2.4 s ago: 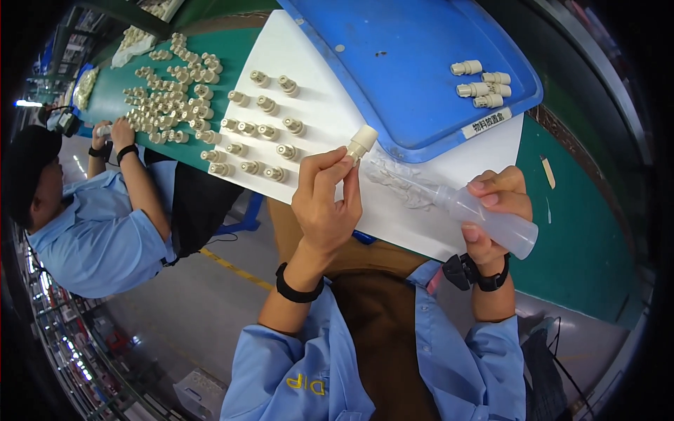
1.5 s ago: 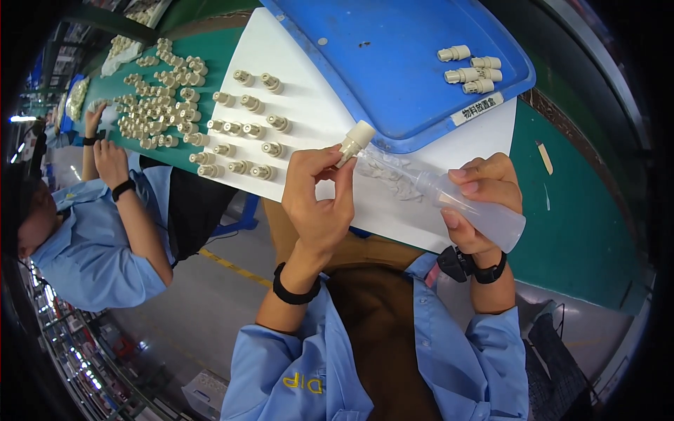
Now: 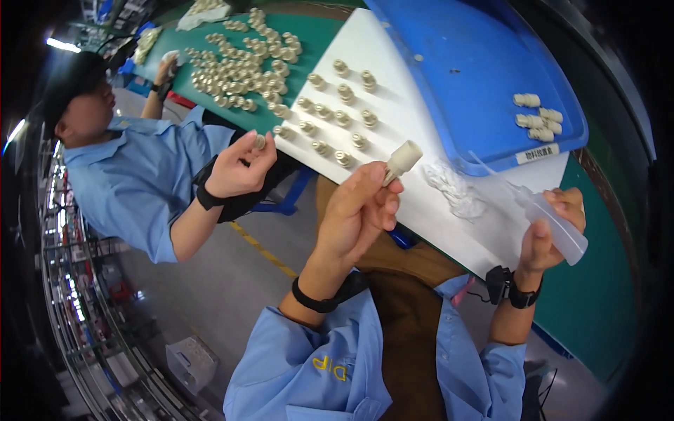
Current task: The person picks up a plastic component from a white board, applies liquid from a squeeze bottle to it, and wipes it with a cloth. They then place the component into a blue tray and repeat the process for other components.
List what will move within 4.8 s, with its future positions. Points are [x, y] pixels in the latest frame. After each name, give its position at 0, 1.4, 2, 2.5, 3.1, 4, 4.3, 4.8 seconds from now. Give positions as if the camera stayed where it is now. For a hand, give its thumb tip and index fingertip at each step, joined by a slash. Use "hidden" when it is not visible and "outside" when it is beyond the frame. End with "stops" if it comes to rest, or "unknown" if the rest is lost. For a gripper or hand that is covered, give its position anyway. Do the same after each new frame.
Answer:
translucent squeeze bottle: [552, 223] [594, 219] [591, 212] [552, 231] [525, 244] [515, 239] stops
cream plastic component: [527, 100] [527, 100] [524, 95] [430, 134] [434, 152] stops
left hand: [366, 168]/[383, 166] [517, 125]/[510, 111] [512, 96]/[504, 90] [427, 151]/[421, 135] [426, 167]/[422, 156] [429, 171]/[423, 165] [432, 173]/[418, 161] [420, 163]/[423, 163]
right hand: [537, 226]/[554, 202] [591, 202]/[604, 204] [589, 198]/[601, 195] [538, 228]/[565, 210] [492, 236]/[524, 226] [484, 230]/[513, 219] stops

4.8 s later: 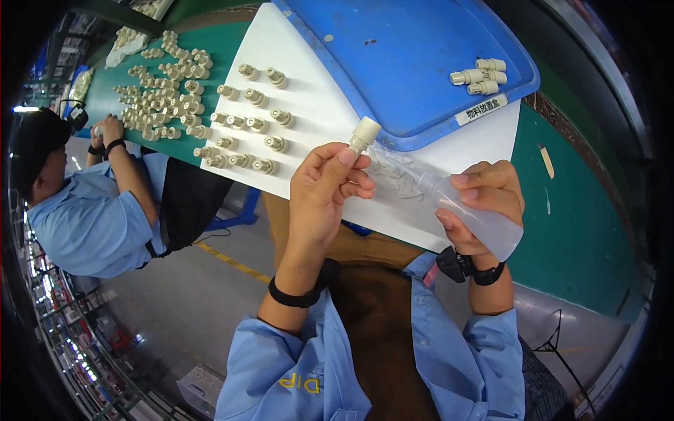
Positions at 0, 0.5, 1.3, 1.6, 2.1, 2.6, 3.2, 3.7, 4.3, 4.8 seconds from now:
translucent squeeze bottle: [474, 216] [474, 215] [513, 167] [526, 151] [529, 152] [530, 156] [535, 154] [531, 150] [553, 156] [569, 166]
cream plastic component: [362, 137] [357, 138] [254, 174] [195, 197] [177, 161] [188, 149] stops
left hand: [344, 151]/[350, 149] [328, 143]/[356, 146] [245, 202]/[251, 183] [196, 212]/[187, 200] [174, 166]/[168, 156] [188, 152]/[185, 140] [204, 155]/[194, 145] [281, 194]/[280, 186] [250, 198]/[245, 191] [279, 219]/[277, 218]
right hand: [431, 209]/[463, 192] [434, 208]/[465, 192] [496, 163]/[515, 146] [513, 141]/[531, 129] [518, 141]/[535, 131] [516, 145]/[535, 135] [526, 143]/[542, 134] [522, 139]/[537, 129] [551, 149]/[556, 134] [578, 169]/[572, 146]

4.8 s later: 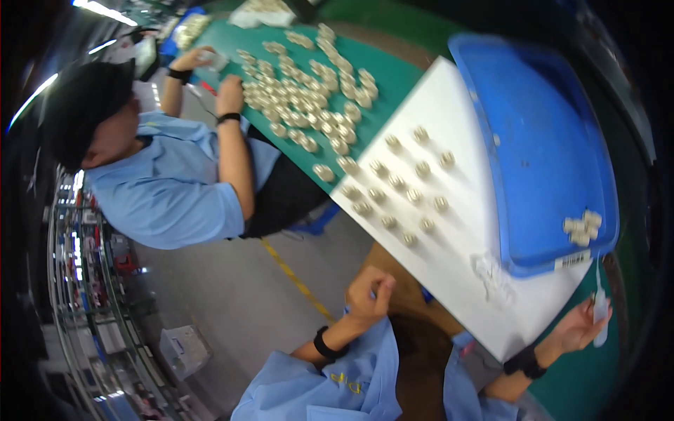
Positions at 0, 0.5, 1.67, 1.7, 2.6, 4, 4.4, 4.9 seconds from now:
left hand: [386, 274]/[385, 273] [398, 270]/[383, 235] [401, 255]/[393, 229] [401, 255]/[393, 228] [398, 253]/[397, 230] [389, 252]/[393, 232] [399, 253]/[399, 232] [406, 251]/[411, 236]
right hand: [605, 321]/[610, 302] [606, 324]/[608, 306] [602, 327]/[604, 306] [602, 326]/[604, 306] [601, 325]/[603, 305] [599, 331]/[601, 313] [601, 326]/[602, 309] [608, 321]/[609, 305]

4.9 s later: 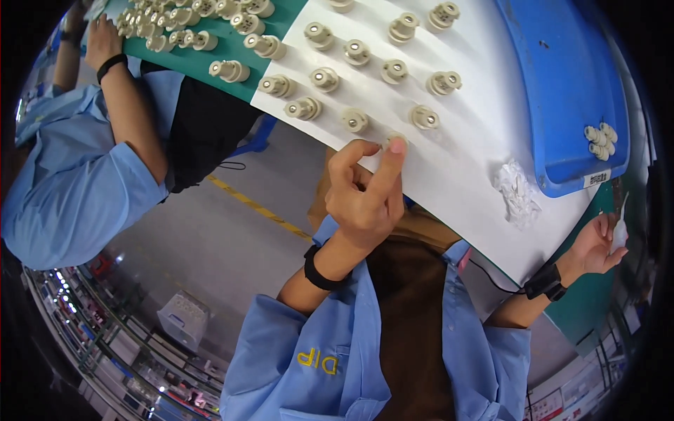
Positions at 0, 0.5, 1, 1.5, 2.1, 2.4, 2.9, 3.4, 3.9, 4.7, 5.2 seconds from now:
left hand: [388, 161]/[397, 139] [403, 164]/[390, 140] [402, 179]/[366, 149] [404, 211]/[401, 197] [482, 189]/[492, 162] [471, 174]/[472, 147] [464, 158]/[457, 138] [454, 158]/[450, 143] [448, 156]/[443, 147] [451, 154]/[444, 144] [452, 151]/[447, 140]
right hand: [623, 254]/[624, 235] [622, 252]/[623, 233] [624, 248]/[623, 225] [622, 247]/[620, 225] [620, 243]/[618, 228] [616, 244]/[615, 225] [609, 245]/[611, 230] [610, 240]/[610, 234] [611, 240]/[610, 233] [615, 242]/[610, 227] [613, 241]/[611, 222]

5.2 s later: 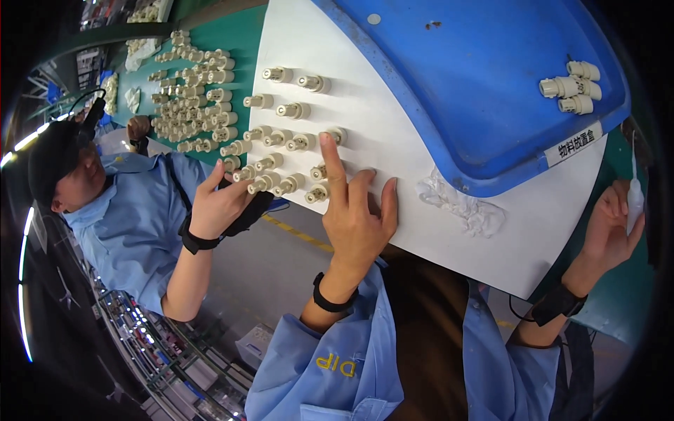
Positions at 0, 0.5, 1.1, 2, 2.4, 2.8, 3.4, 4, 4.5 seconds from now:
left hand: [385, 179]/[370, 173] [413, 209]/[401, 189] [443, 227]/[442, 211] [365, 157]/[337, 132] [286, 109]/[270, 74] [317, 106]/[295, 68] [312, 108]/[302, 80] [314, 108]/[306, 83] [312, 108]/[306, 86]

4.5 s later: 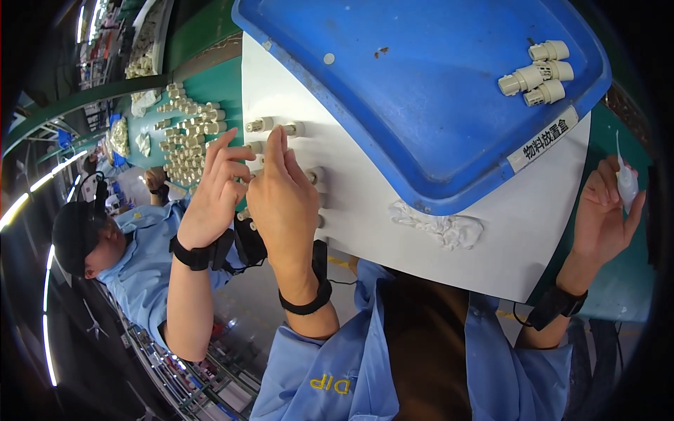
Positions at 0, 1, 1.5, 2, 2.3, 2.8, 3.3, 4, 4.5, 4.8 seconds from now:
translucent squeeze bottle: [628, 186] [628, 178] [630, 172] [629, 169] [630, 169] [642, 195] [640, 206] [637, 228] [564, 317] [572, 301]
cream plastic component: [521, 80] [521, 80] [521, 80] [521, 80] [521, 80] [521, 80] [509, 69] [422, 193] [411, 196] [408, 196]
left hand: [287, 154]/[281, 134] [468, 224]/[479, 194] [379, 278]/[386, 277] [277, 207]/[280, 202] [261, 208]/[274, 195] [530, 273]/[546, 246] [502, 87]/[490, 69] [424, 211]/[414, 193] [416, 219]/[406, 210] [410, 215]/[394, 208]
right hand: [639, 197]/[629, 173] [643, 189]/[634, 172] [641, 178]/[630, 162] stops

